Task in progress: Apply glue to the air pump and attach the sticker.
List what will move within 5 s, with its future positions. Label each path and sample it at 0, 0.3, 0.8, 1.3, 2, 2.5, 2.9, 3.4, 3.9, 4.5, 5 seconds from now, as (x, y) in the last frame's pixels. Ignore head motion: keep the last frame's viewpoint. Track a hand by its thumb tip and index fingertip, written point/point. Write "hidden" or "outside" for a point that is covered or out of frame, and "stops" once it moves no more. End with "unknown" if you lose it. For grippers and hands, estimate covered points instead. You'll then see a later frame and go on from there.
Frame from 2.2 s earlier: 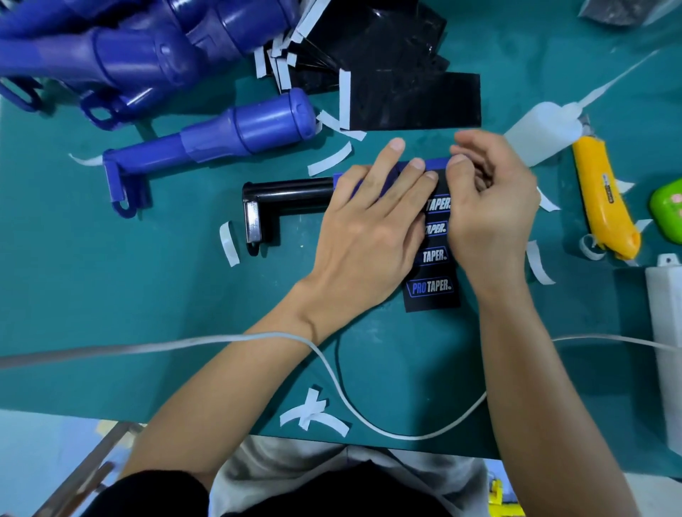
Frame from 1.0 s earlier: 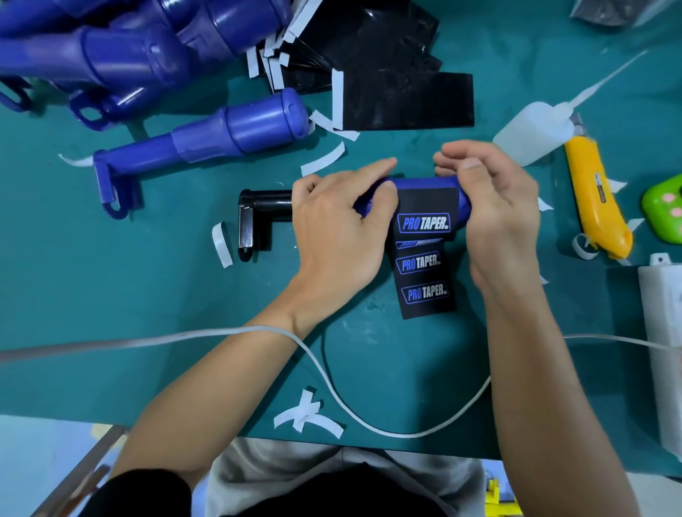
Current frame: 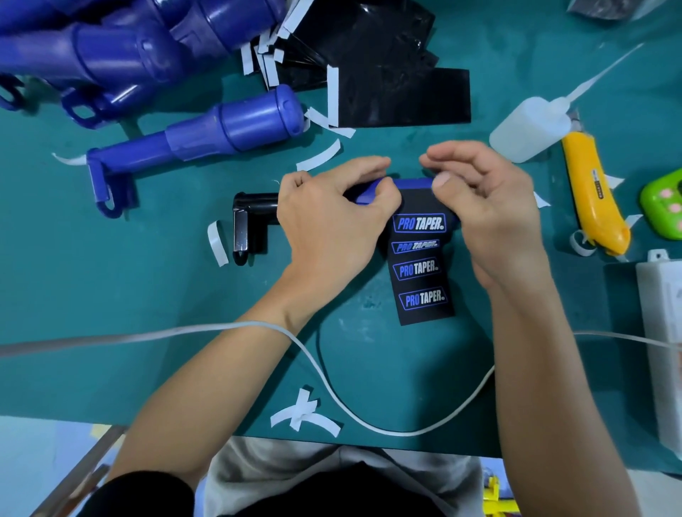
blue and black air pump: (357, 203) (358, 203) (359, 203) (355, 196) (345, 168) (344, 171) (344, 171) (355, 188) (407, 247) (410, 223) (439, 192)
black ProTaper sticker: (420, 252) (420, 253) (420, 253) (415, 236) (417, 197) (420, 187) (422, 188) (429, 158) (449, 183) (402, 150) (381, 131)
left hand: (380, 174)/(389, 155) (389, 173)/(396, 170) (388, 174)/(397, 176) (364, 216)/(374, 153) (370, 188)/(346, 145) (371, 186)/(344, 146) (373, 191)/(349, 152) (382, 193)/(383, 179) (408, 213)/(432, 254) (381, 177)/(393, 163) (370, 200)/(338, 120)
right hand: (440, 177)/(435, 151) (458, 168)/(438, 153) (444, 190)/(431, 158) (450, 222)/(437, 151) (432, 204)/(431, 186) (437, 187)/(430, 191) (438, 195)/(438, 202) (446, 168)/(447, 162) (473, 139)/(450, 168) (408, 230)/(402, 207) (441, 226)/(445, 153)

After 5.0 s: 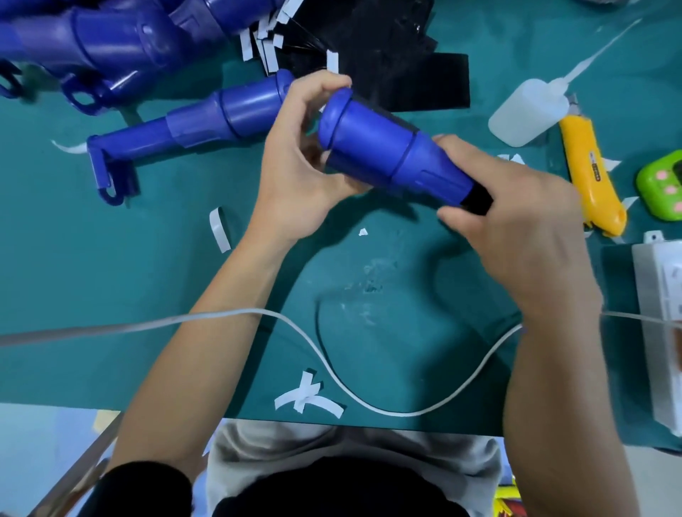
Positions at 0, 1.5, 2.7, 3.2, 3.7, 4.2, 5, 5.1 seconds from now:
blue and black air pump: (439, 176) (454, 192) (458, 180) (458, 187) (460, 183) stops
black ProTaper sticker: (382, 115) (394, 175) (395, 175) (397, 179) (403, 177) (397, 177) (399, 177) (395, 181)
left hand: (371, 185)/(339, 105) (380, 195)/(363, 150) (389, 185)/(359, 169) (388, 192)/(379, 164) (378, 181)/(386, 154) (392, 188)/(388, 163) (392, 181)/(392, 151) (397, 215)/(399, 151)
right hand: (442, 210)/(445, 136) (411, 184)/(422, 195) (410, 180)/(424, 192) (415, 186)/(428, 162) (423, 181)/(426, 158) (423, 180)/(423, 158) (421, 176)/(420, 149) (421, 177)/(421, 148)

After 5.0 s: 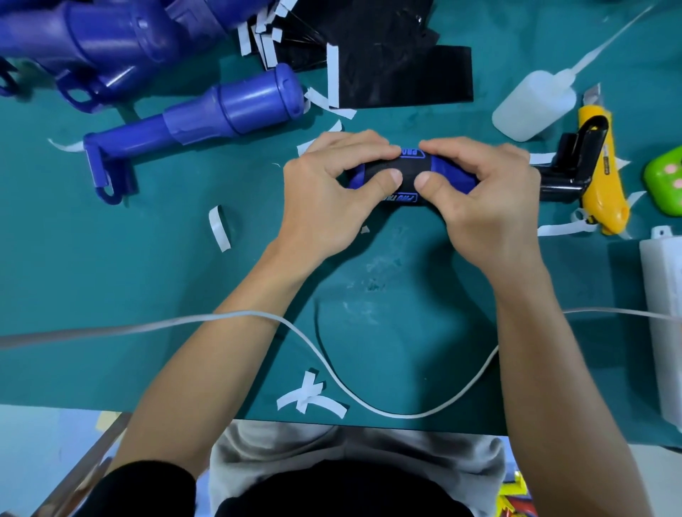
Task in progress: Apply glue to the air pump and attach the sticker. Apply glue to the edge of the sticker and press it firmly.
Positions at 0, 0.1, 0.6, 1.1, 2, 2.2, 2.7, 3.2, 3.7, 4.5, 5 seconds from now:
blue and black air pump: (465, 177) (465, 178) (468, 180) (466, 178) (465, 173) (464, 173) (438, 169) (431, 168) (426, 170) (427, 169) (433, 169)
translucent white glue bottle: (535, 104) (535, 104) (535, 104) (536, 118) (551, 130) (546, 116) (501, 161) (496, 162) (490, 164) (493, 162) (501, 157)
left hand: (394, 177)/(394, 146) (399, 211)/(401, 146) (387, 209)/(397, 147) stops
right hand: (423, 171)/(423, 144) (423, 172)/(423, 142) (548, 124)/(611, 59) (509, 133)/(569, 93) (552, 116)/(518, 124) (539, 96)/(509, 117) (437, 161)/(446, 178) (443, 151)/(438, 172) (440, 150)/(433, 172) (442, 149)/(435, 167) (448, 141)/(444, 165)

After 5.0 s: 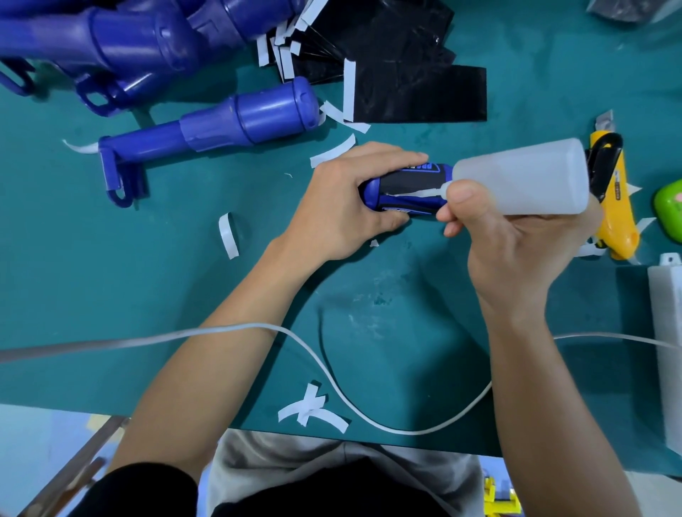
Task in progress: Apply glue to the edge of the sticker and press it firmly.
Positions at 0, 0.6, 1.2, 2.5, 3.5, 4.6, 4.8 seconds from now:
blue and black air pump: (445, 185) (449, 185) (451, 188) (462, 189) (471, 190) (476, 191) (477, 192)
translucent white glue bottle: (518, 180) (524, 173) (528, 172) (546, 167) (562, 164) (573, 163) (581, 161)
right hand: (466, 163)/(459, 184) (469, 160)/(469, 178) (473, 160)/(472, 180) (483, 163)/(486, 176) (497, 149)/(497, 172) (503, 152)/(517, 174) (508, 149)/(522, 172)

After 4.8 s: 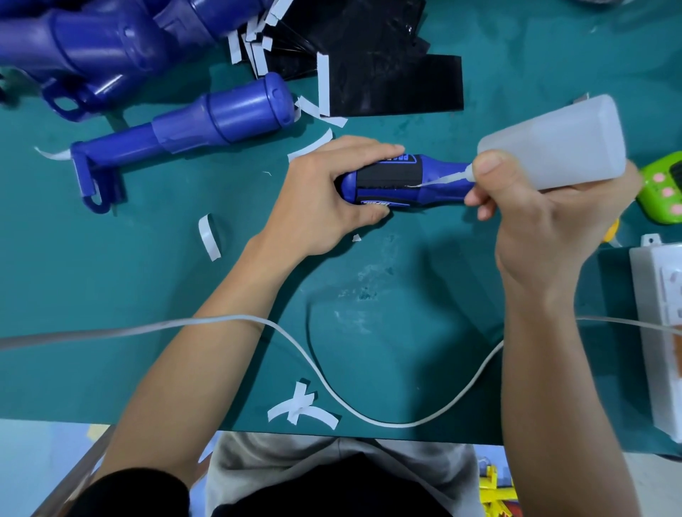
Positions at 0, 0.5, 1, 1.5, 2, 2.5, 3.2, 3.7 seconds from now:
blue and black air pump: (456, 182) (459, 182) (459, 181) (446, 182) (422, 179) (433, 180) (438, 182) (446, 181)
translucent white glue bottle: (551, 146) (565, 142) (569, 138) (531, 147) (490, 152) (505, 149) (520, 144) (533, 139)
right hand: (480, 137)/(493, 160) (491, 137)/(506, 158) (491, 134)/(505, 162) (468, 139)/(474, 159) (430, 153)/(437, 163) (445, 147)/(454, 160) (456, 141)/(467, 157) (472, 141)/(478, 161)

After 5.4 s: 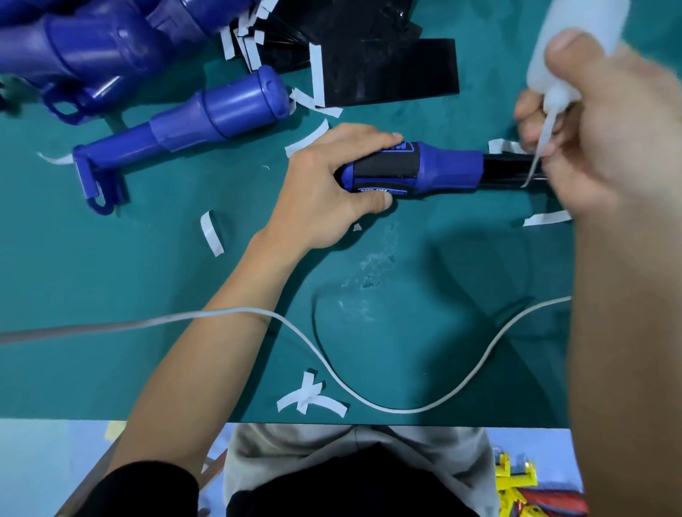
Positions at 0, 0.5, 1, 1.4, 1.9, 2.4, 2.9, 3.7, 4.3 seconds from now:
translucent white glue bottle: (578, 37) (560, 30) (544, 24) stops

